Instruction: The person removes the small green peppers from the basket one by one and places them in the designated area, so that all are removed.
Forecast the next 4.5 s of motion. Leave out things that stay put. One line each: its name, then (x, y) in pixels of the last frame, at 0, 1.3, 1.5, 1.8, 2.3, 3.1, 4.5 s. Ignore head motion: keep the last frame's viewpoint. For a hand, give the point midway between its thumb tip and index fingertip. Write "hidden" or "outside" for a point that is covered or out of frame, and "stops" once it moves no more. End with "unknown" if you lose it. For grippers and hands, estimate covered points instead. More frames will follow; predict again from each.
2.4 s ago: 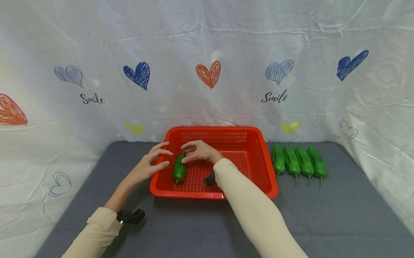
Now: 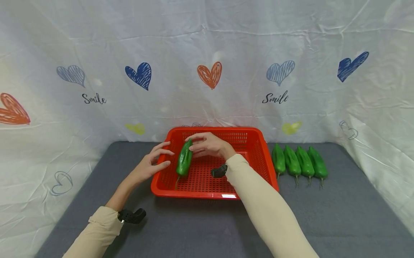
small green pepper: (185, 159) (201, 145) (203, 142) (207, 141) (223, 139) (253, 140) (310, 154)
right hand: (186, 145) (198, 128) (201, 127) (205, 124) (221, 123) (254, 123) (311, 136)

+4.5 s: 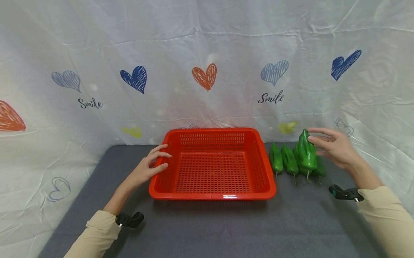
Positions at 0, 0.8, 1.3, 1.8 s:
small green pepper: (307, 153) (328, 156) (330, 162) (328, 162)
right hand: (307, 135) (326, 142) (326, 149) (324, 150)

